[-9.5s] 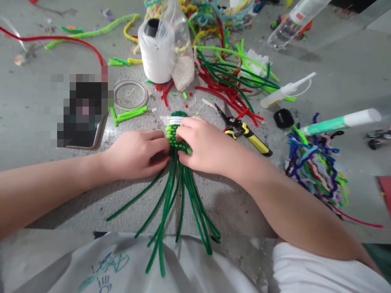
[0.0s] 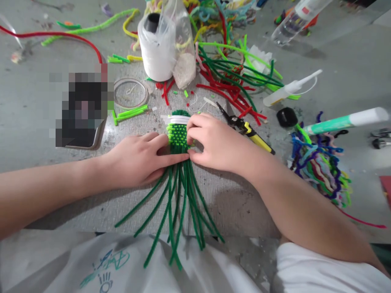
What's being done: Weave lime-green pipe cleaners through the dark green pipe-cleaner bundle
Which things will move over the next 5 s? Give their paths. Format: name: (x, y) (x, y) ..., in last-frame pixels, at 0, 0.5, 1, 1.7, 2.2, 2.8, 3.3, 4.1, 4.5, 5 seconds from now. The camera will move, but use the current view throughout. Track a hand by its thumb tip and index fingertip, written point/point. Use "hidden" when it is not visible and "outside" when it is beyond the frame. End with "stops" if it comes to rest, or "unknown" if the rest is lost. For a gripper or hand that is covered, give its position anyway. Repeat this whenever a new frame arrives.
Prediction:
left hand: (164, 163)/(189, 153) (165, 165)/(189, 158) (166, 166)/(188, 160) (165, 166)/(186, 160) (163, 166)/(186, 161) (165, 167)/(186, 162) (164, 167)/(188, 163) (162, 159)/(175, 154) (163, 162)/(178, 156) (163, 162)/(178, 155)
right hand: (188, 148)/(188, 152) (189, 144)/(189, 151) (189, 142)/(189, 152) (186, 142)/(185, 150) (187, 141)/(186, 150) (184, 148)/(186, 148) (184, 142)/(185, 148) (177, 143)/(181, 147) (176, 142)/(177, 146) (176, 139)/(180, 147)

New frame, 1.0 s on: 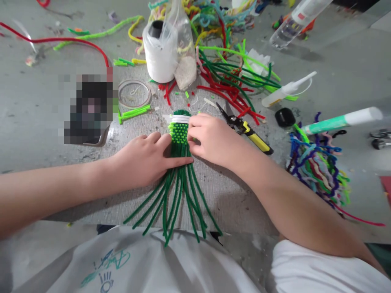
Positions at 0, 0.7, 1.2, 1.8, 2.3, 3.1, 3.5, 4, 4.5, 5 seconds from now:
left hand: (167, 164)/(188, 158) (166, 163)/(186, 158) (164, 163)/(186, 159) (166, 165)/(187, 159) (165, 164)/(188, 161) (164, 156)/(176, 152) (164, 159)/(179, 154) (165, 159)/(179, 153) (167, 160)/(177, 156) (164, 164)/(171, 162)
right hand: (190, 140)/(189, 149) (187, 140)/(186, 148) (188, 140)/(186, 148) (185, 146)/(187, 146) (184, 140)/(186, 146) (178, 142)/(181, 145) (177, 140)/(178, 145) (177, 137)/(180, 145) (180, 140)/(182, 146) (177, 141)/(181, 146)

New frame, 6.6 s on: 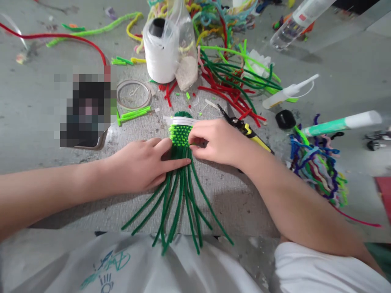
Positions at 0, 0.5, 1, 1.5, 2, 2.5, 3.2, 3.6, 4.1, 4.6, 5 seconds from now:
left hand: (166, 170)/(189, 160) (166, 170)/(190, 161) (166, 171)/(188, 161) (163, 168)/(173, 167) (158, 161)/(166, 168) (168, 174)/(172, 177) (173, 172)/(168, 174) (174, 161)/(174, 161) (169, 170)/(180, 168) (170, 175)/(170, 182) (168, 174)/(171, 181)
right hand: (192, 147)/(194, 150) (192, 147)/(195, 150) (187, 146)/(188, 150) (191, 166)/(193, 168) (184, 167)/(191, 168) (186, 167)/(191, 169) (185, 167)/(191, 169) (183, 165)/(189, 167) (184, 164)/(190, 167) stops

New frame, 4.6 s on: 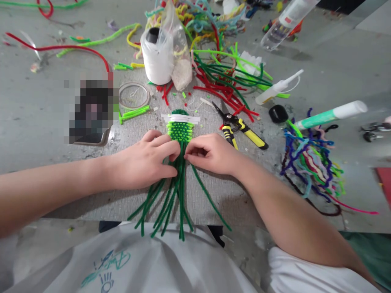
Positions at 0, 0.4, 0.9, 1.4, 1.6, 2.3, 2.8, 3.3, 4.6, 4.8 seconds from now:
left hand: (169, 167)/(169, 174) (166, 166)/(170, 174) (169, 169)/(170, 176) (167, 175)/(162, 179) (168, 179)/(161, 179) (174, 191)/(171, 192) (179, 212)/(157, 208) (170, 173)/(175, 179) (175, 173)/(178, 182) (173, 178)/(178, 187)

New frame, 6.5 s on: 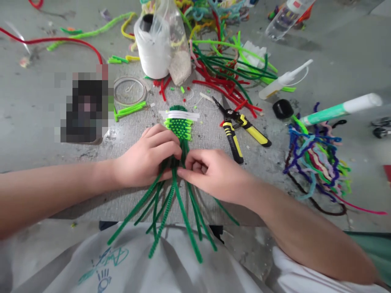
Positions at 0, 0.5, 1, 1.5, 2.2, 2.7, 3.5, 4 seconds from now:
left hand: (176, 164)/(177, 160) (178, 165)/(182, 159) (180, 162)/(183, 156) (179, 165)/(176, 150) (164, 147)/(164, 147) (175, 159)/(169, 150) (122, 113)/(110, 122) (103, 115)/(114, 121)
right hand: (174, 171)/(190, 175) (175, 172)/(184, 169) (192, 159)/(207, 151) (170, 179)/(167, 155) (156, 177)/(155, 179) (162, 161)/(164, 161) (166, 153)/(176, 160) (165, 153)/(177, 159)

